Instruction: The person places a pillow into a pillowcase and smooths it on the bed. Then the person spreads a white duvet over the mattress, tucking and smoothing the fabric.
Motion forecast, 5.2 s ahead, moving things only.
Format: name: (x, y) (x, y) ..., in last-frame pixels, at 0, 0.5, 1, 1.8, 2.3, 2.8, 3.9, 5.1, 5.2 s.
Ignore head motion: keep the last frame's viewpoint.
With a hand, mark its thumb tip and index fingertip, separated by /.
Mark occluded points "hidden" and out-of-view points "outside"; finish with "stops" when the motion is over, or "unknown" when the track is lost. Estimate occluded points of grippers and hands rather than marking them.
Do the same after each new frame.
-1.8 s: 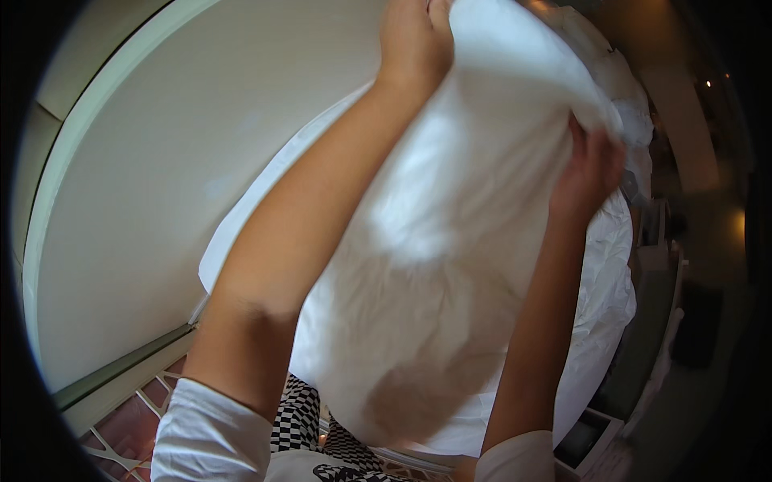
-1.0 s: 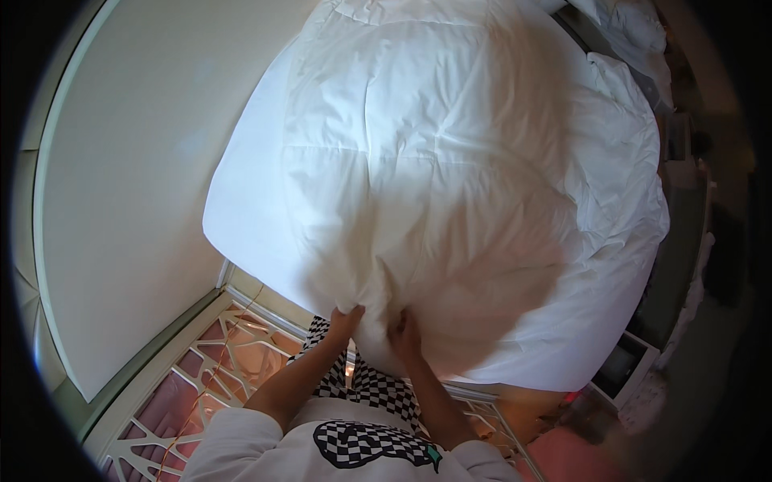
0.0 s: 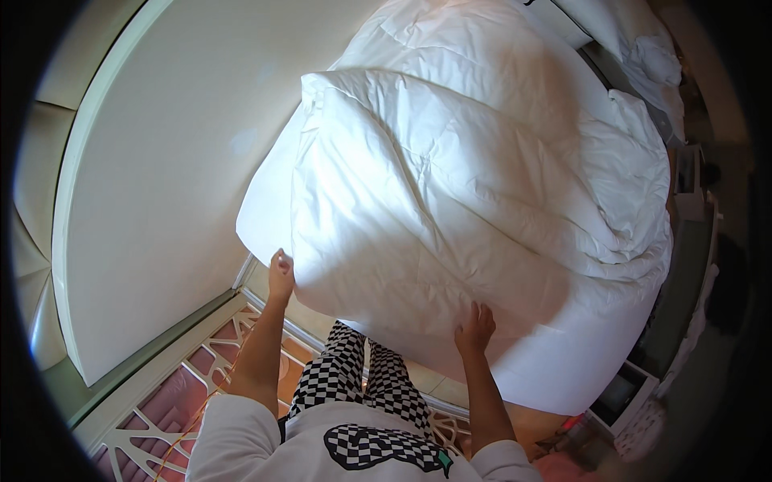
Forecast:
white quilted duvet: (464, 181) (465, 173) (460, 199) (467, 167) (454, 159) (504, 202) (572, 287) (605, 350) (607, 353)
left hand: (293, 261)/(283, 250) (367, 270)/(366, 254) (227, 206)/(224, 196) (311, 185)/(306, 153) (208, 153)/(203, 140) (423, 325)/(433, 317) (469, 398)/(479, 393) (555, 405)/(557, 401) (555, 409)/(557, 405)
right hand: (462, 325)/(475, 303) (484, 324)/(487, 312) (420, 389)/(426, 374) (436, 268)/(457, 250) (402, 227)/(406, 224) (511, 314)/(528, 318) (533, 367)/(528, 359) (556, 400)/(548, 396) (564, 397)/(556, 392)

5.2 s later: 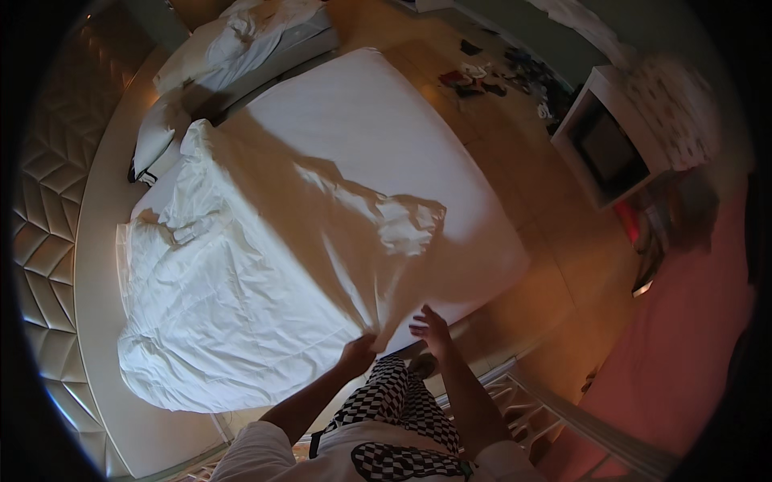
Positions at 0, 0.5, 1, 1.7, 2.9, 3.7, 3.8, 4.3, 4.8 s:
white quilted duvet: (253, 265) (278, 257) (304, 210) (293, 220) (300, 217) (291, 181) (291, 164) (276, 156) (285, 131)
left hand: (372, 350)/(377, 341) (404, 370)/(406, 364) (489, 248)/(464, 248) (513, 266)/(505, 267) (459, 202)/(456, 205) (428, 133)/(414, 140) (405, 103)/(385, 112) (393, 107)/(390, 110) (411, 75)/(406, 75)
right hand: (427, 308)/(419, 313) (445, 251)/(448, 249) (512, 309)/(514, 307) (435, 195)/(433, 197) (473, 173)/(476, 176) (399, 107)/(396, 107) (422, 106)/(424, 104) (402, 105)/(406, 109) (324, 75)/(324, 80)

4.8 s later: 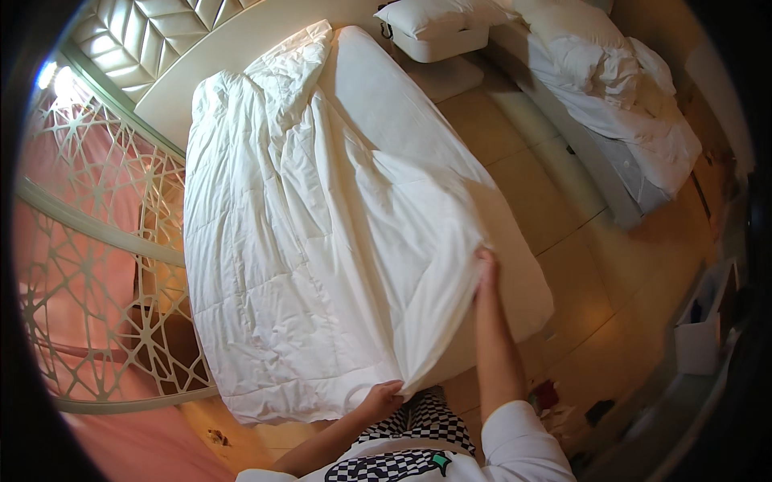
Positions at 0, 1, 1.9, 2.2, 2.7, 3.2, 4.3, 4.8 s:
white quilted duvet: (314, 235) (381, 235) (373, 216) (409, 195) (420, 169) (392, 162) (329, 128) (314, 125)
left hand: (401, 399)/(407, 391) (486, 347)/(488, 330) (514, 351)/(512, 348) (543, 269)/(526, 265) (545, 259)/(538, 252) (555, 254)/(552, 245) (447, 137)/(443, 140) (403, 98)/(391, 99)
right hand: (479, 254)/(476, 253) (482, 383)/(478, 374) (573, 312)/(571, 310) (566, 314)/(561, 312) (547, 228)/(542, 237) (506, 146)/(502, 152) (461, 101)/(461, 105) (403, 79)/(403, 83)

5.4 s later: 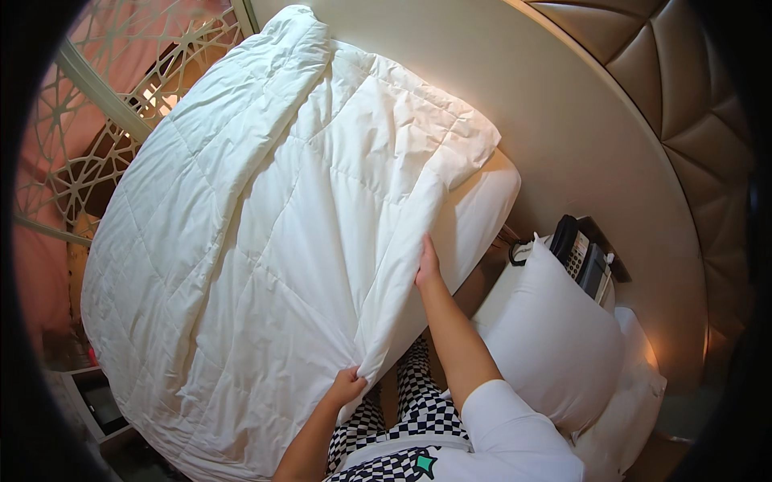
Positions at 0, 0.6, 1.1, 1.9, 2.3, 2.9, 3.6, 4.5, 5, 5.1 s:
white quilted duvet: (271, 229) (319, 219) (323, 221) (311, 224) (265, 268) (226, 331) (172, 307) stops
left hand: (365, 380)/(369, 374) (405, 386)/(404, 377) (446, 319)/(443, 298) (419, 362)/(419, 351) (386, 406)/(373, 399) (295, 453)/(301, 448) (362, 475)/(366, 470) outside outside outside
right hand: (424, 234)/(412, 233) (503, 273)/(507, 265) (514, 199)/(521, 204) (485, 216)/(490, 194) (429, 329)/(419, 308) (343, 421)/(320, 413) (298, 440)/(288, 440) outside outside outside

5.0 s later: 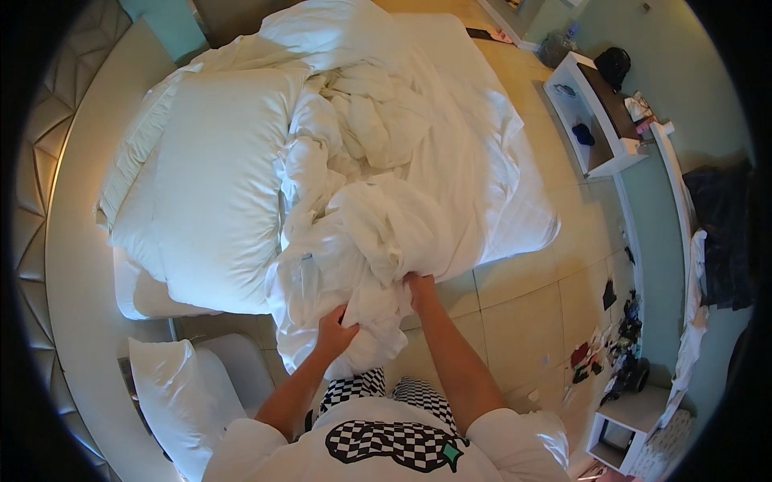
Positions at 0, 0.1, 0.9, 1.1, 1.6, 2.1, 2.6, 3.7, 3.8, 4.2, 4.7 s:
white duvet cover: (362, 265) (358, 272) (586, 442) outside (507, 475) outside outside outside outside outside outside
left hand: (358, 325)/(352, 307) (352, 334)/(348, 317) (523, 470)/(536, 464) outside (499, 453)/(496, 452) (526, 480)/outside outside (573, 473)/(566, 474) (575, 474)/(569, 475) (565, 478)/(561, 479) outside
right hand: (403, 274)/(409, 261) (401, 287)/(404, 274) (530, 477)/(538, 473) outside outside outside outside (541, 472)/(542, 474) (548, 473)/(551, 476) (576, 453)/(573, 458) outside

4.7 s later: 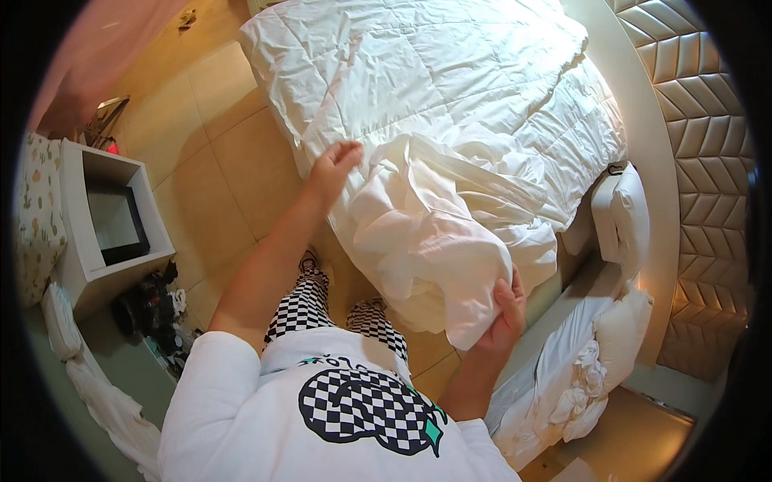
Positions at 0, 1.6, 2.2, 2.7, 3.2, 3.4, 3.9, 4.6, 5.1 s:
white duvet cover: (440, 229) (409, 113) (413, 96) (417, 162) (427, 170) (456, 152) (449, 159) (470, 182) (463, 181)
left hand: (360, 152)/(363, 146) outside (255, 37)/(258, 32) (327, 88)/(337, 79) (351, 104)/(360, 104) (346, 50)/(363, 52) (275, 83)/(285, 80) (397, 127)/(405, 123) (379, 117)/(380, 114)
right hand: (504, 282)/(497, 263) (417, 170)/(425, 158) (464, 55)/(468, 48) (376, 225)/(385, 226) (361, 236)/(363, 236) (440, 206)/(460, 199) (486, 187)/(496, 182) (470, 257)/(471, 257) (501, 201)/(521, 211)

